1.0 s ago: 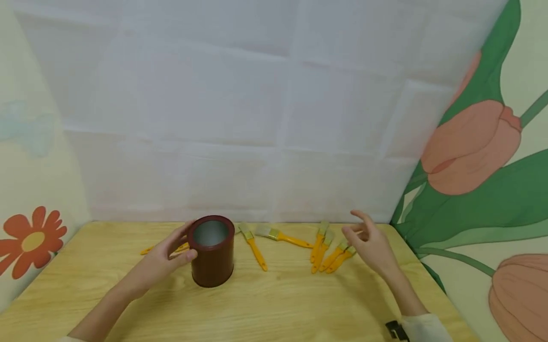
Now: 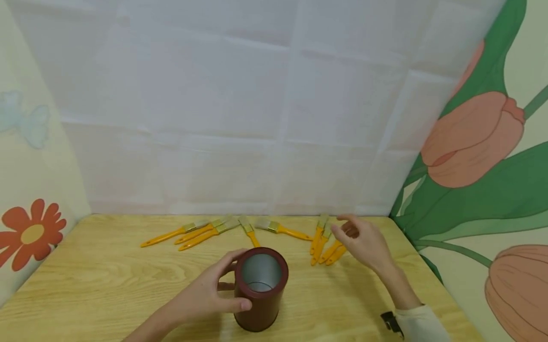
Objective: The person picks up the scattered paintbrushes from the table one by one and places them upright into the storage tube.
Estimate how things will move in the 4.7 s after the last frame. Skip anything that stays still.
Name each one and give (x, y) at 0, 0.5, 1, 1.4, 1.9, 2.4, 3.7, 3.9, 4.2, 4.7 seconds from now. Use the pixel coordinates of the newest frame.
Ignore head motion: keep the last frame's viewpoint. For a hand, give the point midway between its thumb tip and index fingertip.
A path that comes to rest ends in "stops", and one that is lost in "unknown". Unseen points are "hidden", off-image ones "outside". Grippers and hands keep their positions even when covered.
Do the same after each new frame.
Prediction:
dark red storage tube: (259, 290) (278, 307) (279, 306) (272, 296) stops
wide yellow-handled paintbrush: (282, 229) (282, 229) (282, 229) (282, 229) (282, 231) (278, 220) (286, 254) (285, 261) (287, 265) (278, 275)
left hand: (242, 272) (258, 291) (258, 289) (253, 280) stops
right hand: (324, 222) (296, 220) (276, 227) (275, 230) (276, 235) (273, 225) (278, 263) (277, 269) (277, 273) (272, 282)

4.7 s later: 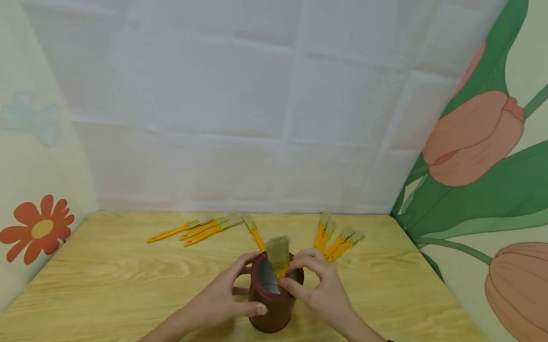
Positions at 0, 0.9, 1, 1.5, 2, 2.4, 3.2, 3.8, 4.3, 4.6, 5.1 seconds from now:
wide yellow-handled paintbrush: (281, 271) (271, 278) stops
yellow-handled paintbrush: (347, 245) (347, 245) (347, 245) (347, 245) (347, 245) (344, 242) (350, 250) (349, 255) stops
right hand: (275, 277) (287, 263) (295, 255) (332, 225) (347, 238) (350, 242) (342, 243) (341, 245) (339, 250) stops

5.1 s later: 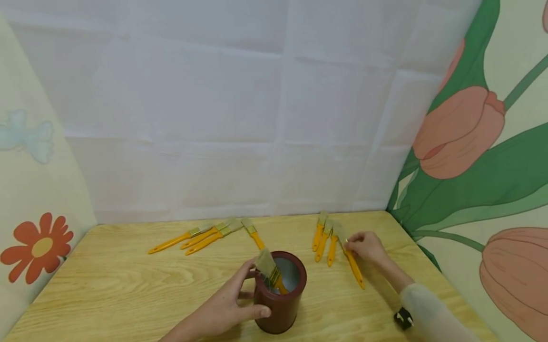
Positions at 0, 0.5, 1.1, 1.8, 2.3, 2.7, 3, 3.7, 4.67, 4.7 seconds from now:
yellow-handled paintbrush: (349, 255) (334, 236) (306, 233) (289, 260) (287, 262) (278, 271) stops
right hand: (337, 244) (324, 221) (304, 226) (284, 255) (281, 257) (282, 254) (300, 233) (331, 232) (332, 236) (332, 237)

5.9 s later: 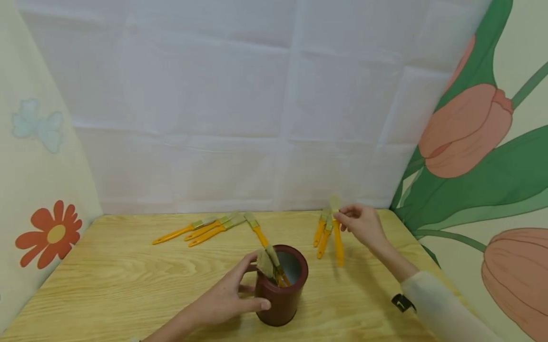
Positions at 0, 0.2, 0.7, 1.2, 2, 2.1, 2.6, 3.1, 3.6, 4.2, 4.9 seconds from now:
yellow-handled paintbrush: (337, 230) (331, 224) (317, 220) (298, 242) (289, 272) (287, 275) (277, 276) stops
right hand: (327, 215) (322, 211) (311, 212) (294, 234) (285, 267) (285, 268) (295, 250) (321, 215) (321, 226) stops

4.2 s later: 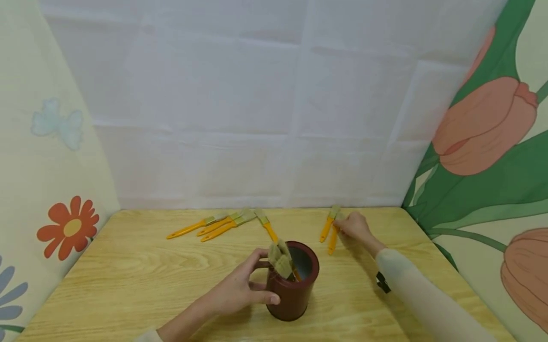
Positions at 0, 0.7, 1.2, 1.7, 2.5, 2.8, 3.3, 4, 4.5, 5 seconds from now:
yellow-handled paintbrush: (335, 233) (344, 235) (338, 229) (329, 218) (310, 233) (303, 244) (299, 257) (295, 261) (298, 265) (298, 265)
right hand: (330, 229) (331, 227) (327, 216) (322, 211) (306, 227) (296, 238) (291, 253) (287, 257) (304, 236) (325, 214)

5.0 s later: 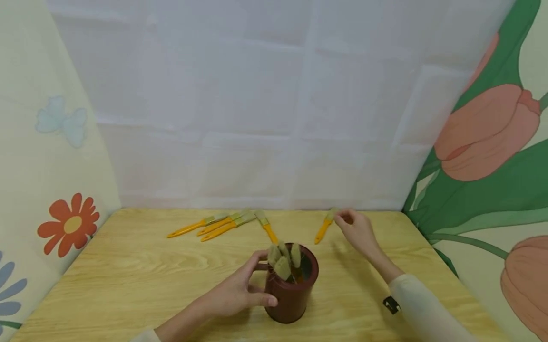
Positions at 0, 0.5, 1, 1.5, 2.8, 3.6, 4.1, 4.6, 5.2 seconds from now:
yellow-handled paintbrush: (326, 224) (326, 228) (327, 228) (332, 232) (325, 202) (307, 251) (297, 271) (292, 277) (291, 276)
right hand: (326, 217) (324, 224) (322, 223) (323, 226) (320, 198) (306, 250) (294, 270) (294, 276) (296, 239)

